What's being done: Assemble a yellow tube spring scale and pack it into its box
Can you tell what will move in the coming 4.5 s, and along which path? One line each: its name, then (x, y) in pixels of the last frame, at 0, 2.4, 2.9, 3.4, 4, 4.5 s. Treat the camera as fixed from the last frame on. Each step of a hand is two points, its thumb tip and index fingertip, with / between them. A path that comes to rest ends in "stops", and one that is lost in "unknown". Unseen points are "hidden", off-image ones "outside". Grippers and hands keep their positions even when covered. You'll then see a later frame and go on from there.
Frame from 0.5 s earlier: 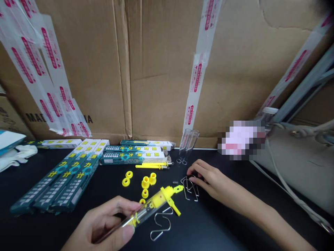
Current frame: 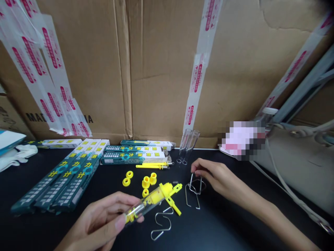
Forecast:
yellow and clear tube spring scale: (134, 212) (133, 219) (133, 222) (135, 226) (135, 229) (138, 222)
U-shaped metal wire handle: (196, 184) (172, 209) (173, 210) (174, 204) (167, 214) (164, 225)
right hand: (196, 169)/(192, 174) (185, 203)/(164, 187) (194, 209)/(164, 191) (179, 200)/(163, 193) (168, 211)/(152, 205) (171, 218)/(153, 206)

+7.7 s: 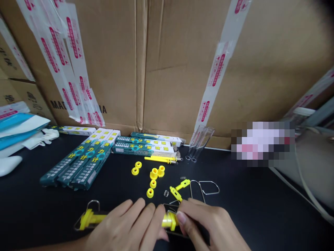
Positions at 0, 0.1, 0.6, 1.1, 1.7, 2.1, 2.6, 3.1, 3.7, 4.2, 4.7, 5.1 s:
yellow and clear tube spring scale: (128, 220) (128, 221) (129, 214) (128, 215) (125, 216) (124, 217) (124, 220) (124, 222) (155, 202) (166, 188) stops
U-shaped metal wire handle: (177, 227) (177, 228) (173, 224) (170, 219) (170, 210) (174, 209) hidden hidden (198, 199) (207, 190) (211, 184) (210, 181)
left hand: (160, 231)/(161, 212) (162, 233)/(162, 213) (165, 219)/(161, 205) (154, 221)/(154, 204) (164, 218)/(159, 202) (146, 212)/(156, 203) (147, 220)/(157, 211) (147, 226)/(159, 216) (121, 198)/(136, 193) (127, 187)/(134, 173) (119, 181)/(133, 180) (136, 200)/(136, 186)

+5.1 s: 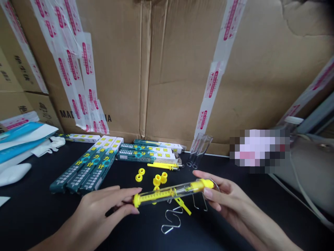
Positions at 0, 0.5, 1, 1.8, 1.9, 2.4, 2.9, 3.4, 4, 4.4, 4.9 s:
yellow and clear tube spring scale: (172, 192) (177, 188) (200, 172) (214, 161) (214, 161) (220, 158) (229, 156) (231, 155) (228, 157) (231, 159) (226, 162)
U-shaped metal wire handle: (211, 185) (207, 172) (248, 172) (263, 168) (263, 167) (273, 168) (287, 167) (287, 165) (286, 166) (298, 165) (291, 168)
long teal and white product box: (147, 155) (147, 155) (147, 155) (146, 155) (146, 155) (149, 152) (138, 167) (135, 163) (135, 164) stops
left hand: (144, 204)/(142, 192) (142, 208)/(147, 196) (140, 166)/(147, 147) (137, 157)/(142, 150) (137, 158)/(142, 151) (133, 151)/(140, 145) (116, 179)/(123, 161) (113, 176)/(118, 159) (113, 176)/(118, 162) (108, 174)/(117, 161) (111, 173)/(118, 163)
right hand: (202, 186)/(195, 171) (209, 175)/(197, 170) (224, 160)/(213, 159) (238, 153)/(227, 153) (239, 153)/(227, 153) (247, 151)/(236, 152) (263, 148)/(249, 150) (265, 148)/(250, 149) (260, 148)/(247, 150) (263, 149)/(250, 151) (256, 154)/(242, 156)

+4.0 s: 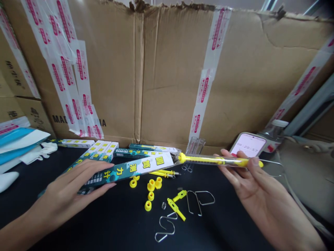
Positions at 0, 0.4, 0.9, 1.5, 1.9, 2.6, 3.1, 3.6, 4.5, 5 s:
yellow and clear tube spring scale: (219, 161) (221, 163) (217, 166) (215, 169) (217, 169) (195, 177) (186, 179) (181, 168) (191, 184) (196, 191)
U-shaped metal wire handle: (271, 169) (281, 168) (275, 171) (268, 169) (273, 169) (245, 175) (205, 184) (217, 180) (212, 186) (195, 195)
long teal and white product box: (127, 171) (125, 172) (126, 173) (126, 176) (127, 176) (128, 183) (130, 183) (126, 176) (128, 190) (130, 195)
left hand: (106, 183)/(110, 168) (101, 181)/(110, 167) (104, 180)/(111, 170) (99, 183)/(110, 172) (98, 181)/(110, 172) (106, 189)/(109, 177) (111, 192)/(110, 177) (107, 185)/(107, 172) (104, 200)/(100, 188) (106, 207)/(104, 191)
right hand: (248, 152)/(237, 154) (249, 153)/(239, 155) (243, 158)/(232, 160) (239, 158)/(229, 161) (241, 157)/(230, 160) (216, 173)/(210, 163) (209, 177)/(195, 168) (225, 180)/(209, 154) (202, 183)/(204, 175) (204, 189)/(189, 173)

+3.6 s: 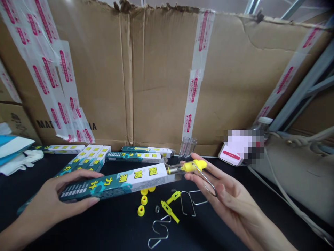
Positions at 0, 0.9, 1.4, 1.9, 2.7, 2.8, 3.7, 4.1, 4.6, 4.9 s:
yellow and clear tube spring scale: (171, 170) (182, 186) (186, 193) (185, 197) hidden hidden hidden (193, 192) (186, 197) hidden
U-shaped metal wire handle: (206, 181) (202, 187) (186, 198) hidden hidden hidden hidden hidden hidden hidden
long teal and white product box: (116, 183) (117, 198) (119, 203) (127, 198) (142, 191) (146, 184) (149, 187) (137, 201) (126, 206) (125, 207)
left hand: (96, 193)/(97, 178) (93, 210)/(88, 197) (94, 217)/(93, 200) unknown
right hand: (213, 181)/(198, 154) (193, 184)/(195, 176) (194, 191)/(180, 176) (180, 198)/(178, 193) (185, 185)/(182, 175) (188, 181)/(183, 174) (189, 182)/(184, 177) (184, 205)/(187, 181) (189, 203)/(180, 181) (185, 200)/(182, 200)

